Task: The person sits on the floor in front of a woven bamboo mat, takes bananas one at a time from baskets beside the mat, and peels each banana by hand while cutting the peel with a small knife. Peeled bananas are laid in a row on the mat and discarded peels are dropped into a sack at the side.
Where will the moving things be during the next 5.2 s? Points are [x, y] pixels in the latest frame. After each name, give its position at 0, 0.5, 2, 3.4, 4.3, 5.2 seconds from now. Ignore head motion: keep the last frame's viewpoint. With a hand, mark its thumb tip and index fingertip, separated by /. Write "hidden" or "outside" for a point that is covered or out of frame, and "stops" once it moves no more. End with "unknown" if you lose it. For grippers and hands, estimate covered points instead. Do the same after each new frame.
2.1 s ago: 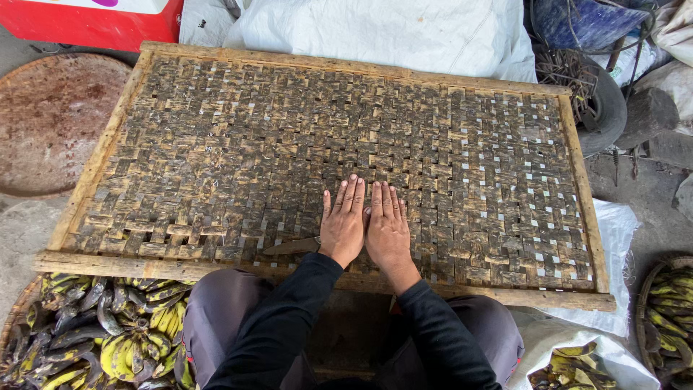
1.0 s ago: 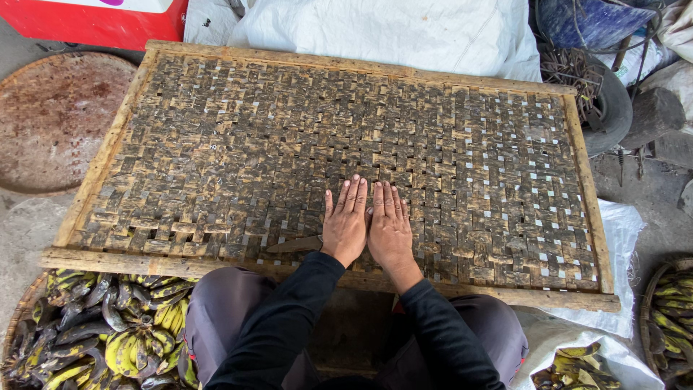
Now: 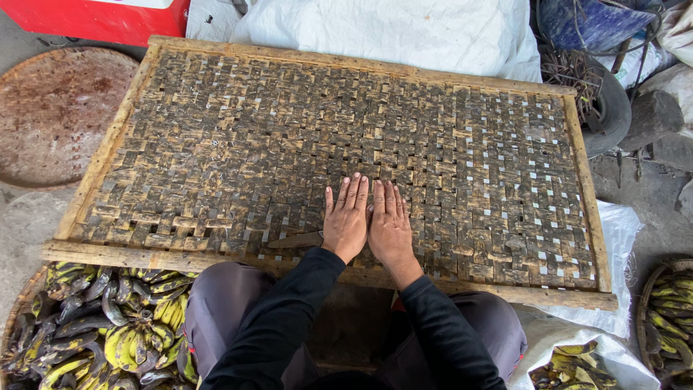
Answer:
small knife with dark handle: [310, 239] [348, 229] hidden hidden hidden [484, 192]
bunch of yellow-green spotted bananas: hidden hidden [107, 353] [120, 336] [98, 309] [106, 319]
left hand: [371, 205]/[364, 176] [351, 182]/[349, 175] [160, 304]/[140, 298] [144, 268]/[155, 262] [103, 310]/[99, 319] [90, 328]/[81, 320]
right hand: [371, 207]/[381, 182] [354, 224]/[358, 196] [468, 184]/[472, 175] [485, 196]/[488, 200] [476, 198]/[475, 202] [490, 208]/[492, 219]

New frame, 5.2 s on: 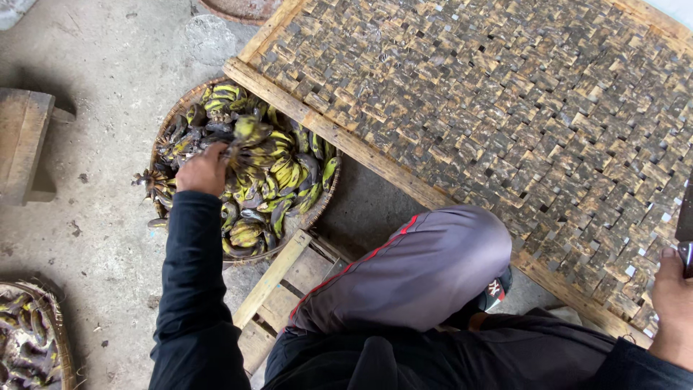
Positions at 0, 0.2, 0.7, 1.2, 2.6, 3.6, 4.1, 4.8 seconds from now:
small knife with dark handle: [686, 225] [684, 228] [679, 231] [666, 222] [520, 179] [600, 204] outside outside
small curved banana: hidden hidden hidden [304, 163] [503, 171] [531, 165] [500, 124] [500, 204]
bunch of yellow-green spotted bananas: [249, 149] [275, 171] [278, 166] stops
long strip of banana peel: hidden hidden hidden hidden hidden [571, 178] outside hidden
left hand: [231, 151]/[225, 141] [268, 152]/[267, 144] [288, 180]/[295, 171] [329, 170]/[314, 143] [501, 180]/[514, 154] [535, 177]/[549, 148] [490, 114]/[500, 101] [504, 174]/[518, 188]
right hand: [670, 247]/[659, 260] [665, 247]/[663, 255] [661, 250]/[657, 257] [650, 249]/[665, 251] [524, 201]/[548, 176] [618, 211]/[598, 196] outside outside

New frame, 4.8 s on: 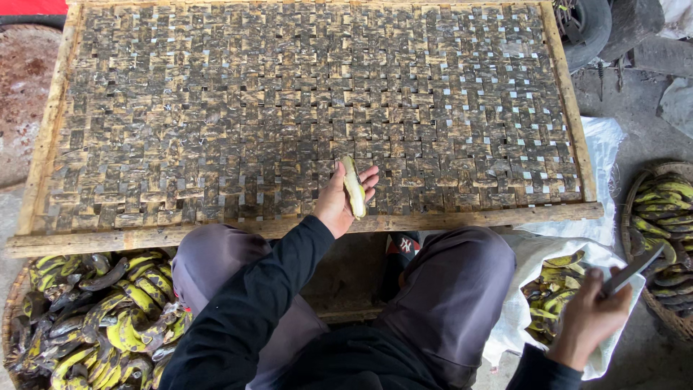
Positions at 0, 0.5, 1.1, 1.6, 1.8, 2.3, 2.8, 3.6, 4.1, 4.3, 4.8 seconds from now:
small knife with dark handle: [626, 275] [351, 176] [418, 160] [362, 191] [361, 197] [508, 166] [439, 161] [351, 154] [561, 204] [647, 272] [542, 174]
small curved banana: [353, 186] [335, 175] [332, 179] [344, 180] [351, 184] [349, 183] [337, 160] [339, 161] [324, 169] [326, 164] [315, 154]
wide piece of banana peel: hidden hidden [383, 172] [361, 227] [365, 232] [441, 185] [485, 233] [554, 308] stops
left hand: [336, 165]/[358, 165] [316, 162]/[339, 163] [315, 161]/[334, 158] [329, 158]/[354, 157] [339, 161]/[367, 162] [337, 160]/[364, 162] [324, 136]/[342, 129] [309, 147]/[337, 134] [308, 144]/[317, 134] [310, 142]/[317, 130] [284, 126]/[300, 120]
right hand: [599, 268]/[615, 266] [338, 177]/[348, 168] [400, 159]/[395, 158] [347, 217]/[342, 189] [353, 217]/[344, 199] [469, 175]/[465, 169] [604, 287]/[616, 292] [342, 168]/[351, 164] [521, 211]/[525, 205] [606, 267]/[614, 268] [536, 192]/[540, 174]

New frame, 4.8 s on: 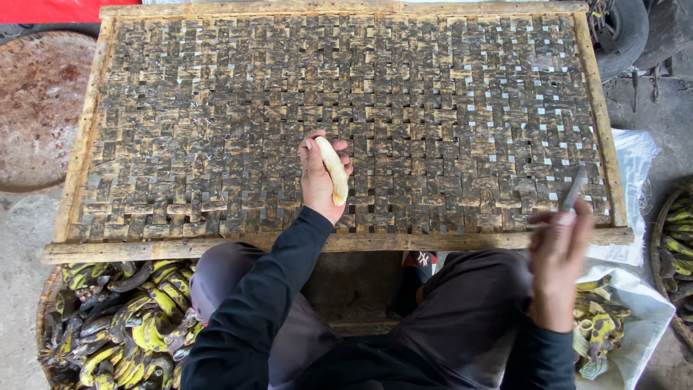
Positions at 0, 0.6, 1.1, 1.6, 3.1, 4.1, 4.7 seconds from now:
small knife with dark handle: [570, 198] [324, 202] [325, 204] [325, 188] [409, 147] hidden [493, 133]
small curved banana: [335, 170] [300, 168] [314, 175] [339, 186] [210, 181] [195, 203] [195, 203]
left hand: [305, 142]/[321, 136] [261, 155]/[272, 140] [275, 158]/[291, 147] [313, 157]/[328, 156] [215, 175]/[200, 158] [222, 285]/[198, 279] [162, 280]/[165, 277]
right hand: [562, 218]/[566, 197] [340, 216]/[336, 183] [341, 214]/[338, 182] [350, 202]/[349, 175] [422, 170]/[416, 134] [499, 147]/[498, 147] [494, 153]/[502, 130]

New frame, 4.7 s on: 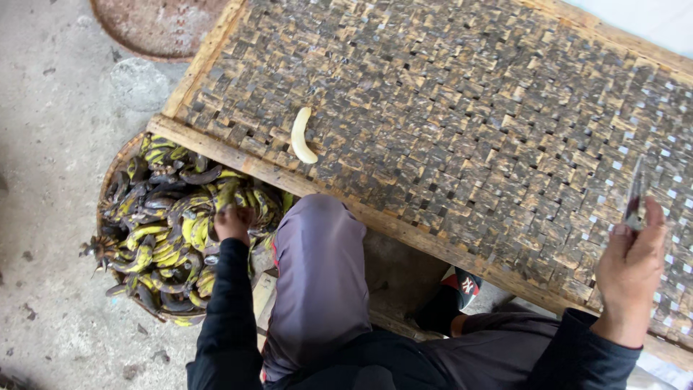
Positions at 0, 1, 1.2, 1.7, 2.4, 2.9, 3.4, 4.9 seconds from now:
small knife with dark handle: [633, 204] [495, 178] [483, 183] [485, 184] [506, 171] [599, 216] outside [502, 198]
small curved banana: [226, 197] [474, 184] [481, 180] [485, 184] [487, 186] [447, 106] [445, 161] [467, 190]
thin strip of banana peel: hidden hidden hidden hidden hidden [540, 183] outside hidden
left hand: [227, 189]/[230, 188] [477, 197]/[478, 164] [470, 196]/[485, 160] [471, 196]/[489, 161] [474, 192]/[489, 170] [431, 106]/[431, 78] [450, 130]/[456, 136] [462, 164]/[471, 162]
right hand: [621, 225]/[647, 206] [505, 200]/[516, 166] [492, 207]/[513, 170] [492, 206]/[515, 173] [509, 189]/[502, 181] [613, 215]/[594, 218] outside [487, 191]/[489, 187]

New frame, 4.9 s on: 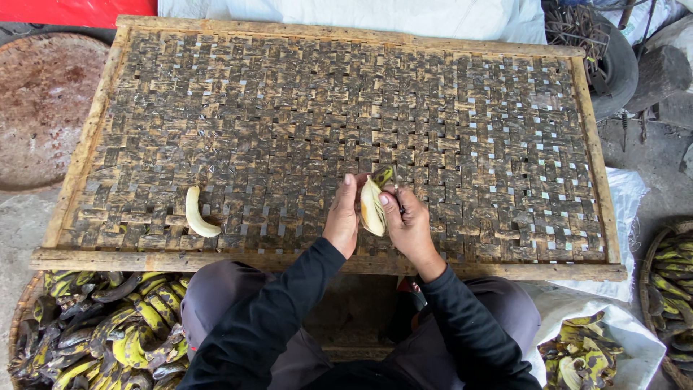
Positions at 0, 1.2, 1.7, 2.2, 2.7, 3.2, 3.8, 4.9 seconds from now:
small knife with dark handle: [396, 199] [636, 353] [500, 293] [340, 223] [333, 203] [337, 196] [352, 173] hidden
small curved banana: [369, 204] [355, 192] [342, 193] [333, 191] [348, 201] [355, 214] [330, 220] [234, 205]
left hand: [355, 183]/[365, 178] [342, 166]/[354, 165] [319, 168]/[328, 159] [304, 171]/[311, 161] [324, 173]/[333, 170] [344, 185]/[349, 186] [326, 181]/[328, 182] [119, 301]/[102, 290]
right hand: [382, 198]/[383, 194] [628, 347]/[628, 353] [466, 261]/[461, 232] [354, 241]/[354, 212] [356, 224]/[357, 196] [361, 213]/[360, 190] [385, 203]/[361, 170] unknown

